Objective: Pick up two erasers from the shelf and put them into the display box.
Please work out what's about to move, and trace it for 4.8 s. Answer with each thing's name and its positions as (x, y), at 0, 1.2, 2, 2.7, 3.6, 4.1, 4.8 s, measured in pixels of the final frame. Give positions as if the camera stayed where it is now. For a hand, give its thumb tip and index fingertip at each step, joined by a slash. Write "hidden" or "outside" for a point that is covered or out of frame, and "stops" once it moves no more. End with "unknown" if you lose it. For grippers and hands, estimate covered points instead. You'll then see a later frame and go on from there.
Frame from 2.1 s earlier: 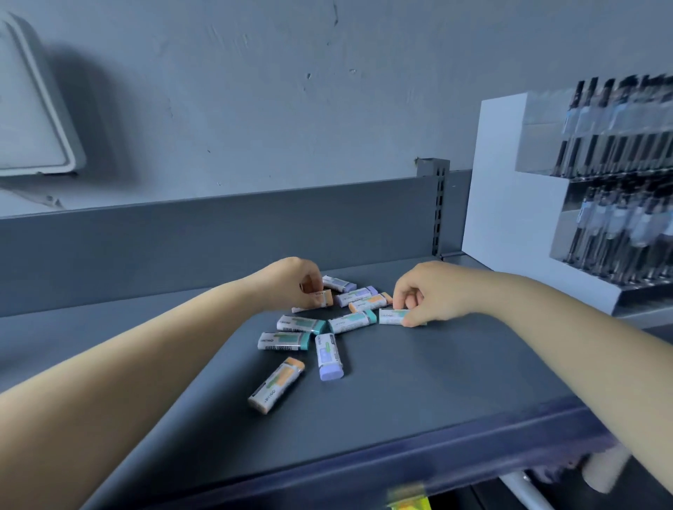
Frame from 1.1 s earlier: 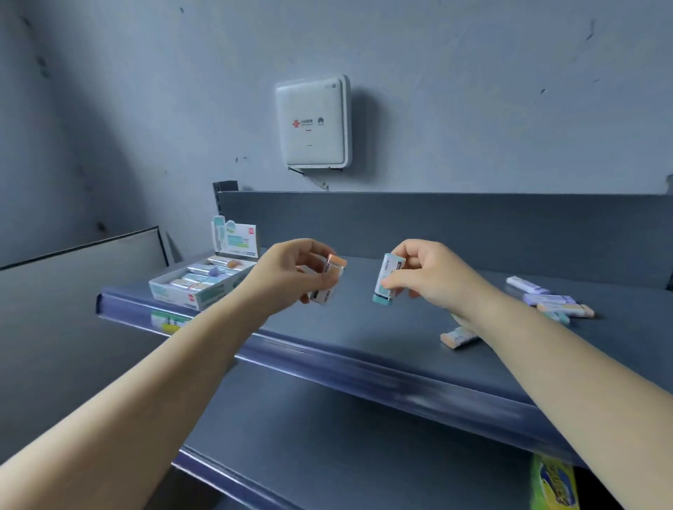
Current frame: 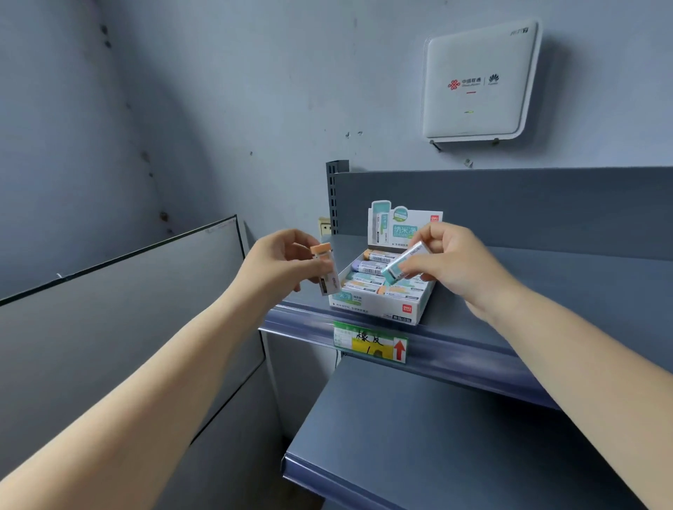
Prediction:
orange eraser in white sleeve: (326, 269) (350, 236) (360, 257) (358, 281) stops
teal eraser in white sleeve: (405, 263) (366, 272) stops
left hand: (330, 263)/(323, 254) (348, 233)/(341, 229) (357, 256)/(350, 250) (358, 257)/(357, 261) (587, 292)/(568, 281) outside outside
right hand: (398, 267)/(408, 253) (354, 277)/(367, 268) (359, 270)/(360, 254) (361, 276)/(359, 267) outside outside outside

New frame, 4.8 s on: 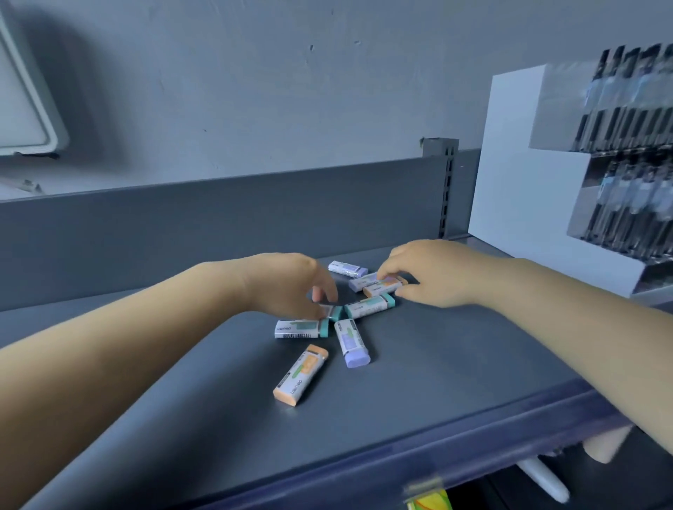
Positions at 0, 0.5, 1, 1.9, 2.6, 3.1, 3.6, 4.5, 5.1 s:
teal eraser in white sleeve: (327, 312) (323, 303) (307, 291) outside hidden outside outside outside outside
orange eraser in white sleeve: (385, 286) (387, 290) (393, 290) outside outside outside outside outside outside
left hand: (331, 306)/(341, 300) (332, 307)/(338, 292) (319, 289)/(313, 275) outside unknown
right hand: (392, 281)/(371, 277) (389, 289)/(387, 285) (406, 289)/(387, 283) outside outside outside outside outside outside

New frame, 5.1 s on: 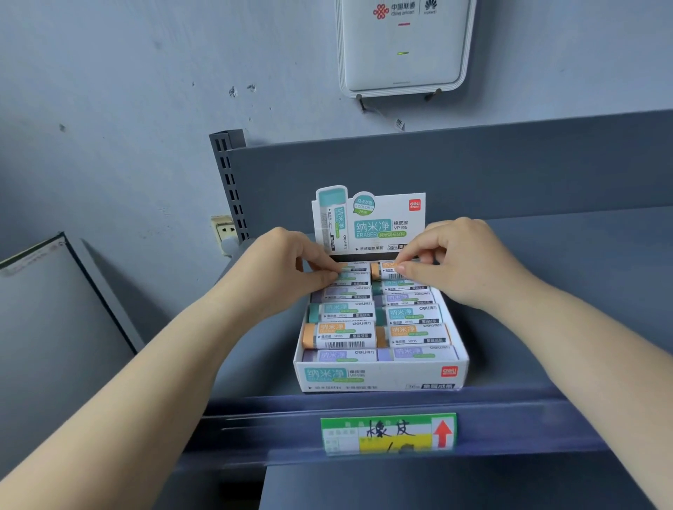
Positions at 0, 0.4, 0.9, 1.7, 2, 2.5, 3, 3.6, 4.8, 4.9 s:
teal eraser in white sleeve: outside outside outside outside outside outside outside outside (349, 338) (339, 303)
purple eraser in white sleeve: outside outside outside outside outside outside outside outside (459, 278) (438, 260)
left hand: (336, 270)/(346, 261) (347, 245)/(353, 236) (581, 241)/(572, 204) outside outside outside outside outside (326, 317)/(315, 310) (315, 285)/(317, 275)
right hand: (394, 266)/(391, 265) (411, 237)/(418, 249) (661, 240)/(647, 224) outside outside outside outside outside (446, 281)/(468, 264) (427, 261)/(444, 244)

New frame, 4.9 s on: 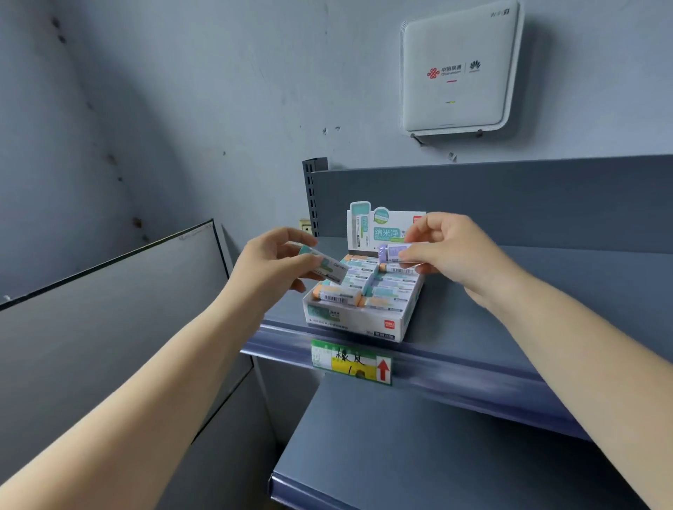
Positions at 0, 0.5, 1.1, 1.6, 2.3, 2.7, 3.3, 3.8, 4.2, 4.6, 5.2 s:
teal eraser in white sleeve: (324, 264) (377, 245) (391, 263) (380, 262) stops
purple eraser in white sleeve: (399, 253) (412, 241) (411, 240) (381, 268) (374, 274) stops
left hand: (318, 255)/(319, 249) (383, 246)/(375, 241) (399, 268)/(401, 263) (365, 250)/(370, 251) (357, 242)/(361, 248) (410, 233)/(418, 222) outside outside outside outside outside
right hand: (398, 255)/(405, 244) (414, 242)/(419, 235) (416, 246)/(420, 240) (388, 277)/(391, 270) (387, 269)/(390, 264) (439, 240)/(447, 240) outside outside outside outside outside

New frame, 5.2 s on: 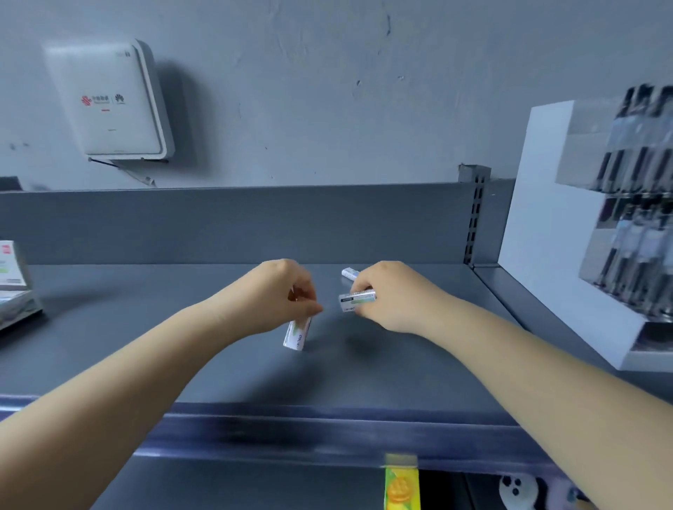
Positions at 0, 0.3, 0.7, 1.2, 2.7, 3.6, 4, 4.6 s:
orange eraser in white sleeve: (299, 329) (298, 311) (226, 305) outside outside outside outside outside
teal eraser in white sleeve: (359, 300) (367, 288) (307, 290) (29, 362) outside outside outside hidden
left hand: (323, 303)/(313, 305) (306, 288)/(305, 291) (219, 292)/(211, 299) outside outside outside outside outside
right hand: (360, 300)/(352, 302) (357, 287)/(358, 279) (294, 287)/(304, 273) (19, 360)/(31, 344) outside outside outside outside

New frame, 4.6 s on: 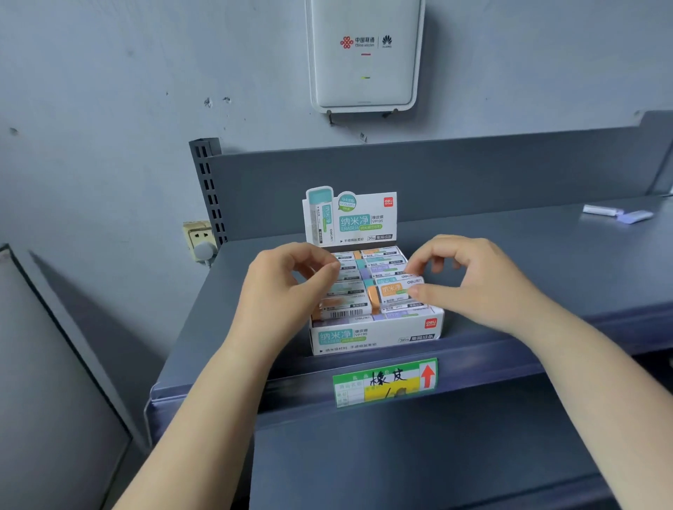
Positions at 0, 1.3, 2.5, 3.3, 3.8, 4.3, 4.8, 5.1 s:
orange eraser in white sleeve: (397, 291) hidden hidden hidden hidden hidden (448, 298) hidden
purple eraser in white sleeve: (603, 210) (603, 210) (604, 214) outside outside (570, 362) (387, 325) (349, 294)
purple eraser in white sleeve: (634, 217) (634, 217) (641, 217) outside outside (653, 333) (468, 292) (422, 276)
left hand: (334, 260)/(339, 270) (663, 237)/(641, 222) (616, 213)/(594, 214) outside outside (591, 391)/(580, 362) (396, 321)/(402, 272) (351, 294)/(352, 269)
right hand: (402, 290)/(407, 277) outside (635, 217)/(632, 217) outside outside (638, 361)/(640, 336) (445, 291)/(450, 275) (405, 274)/(419, 256)

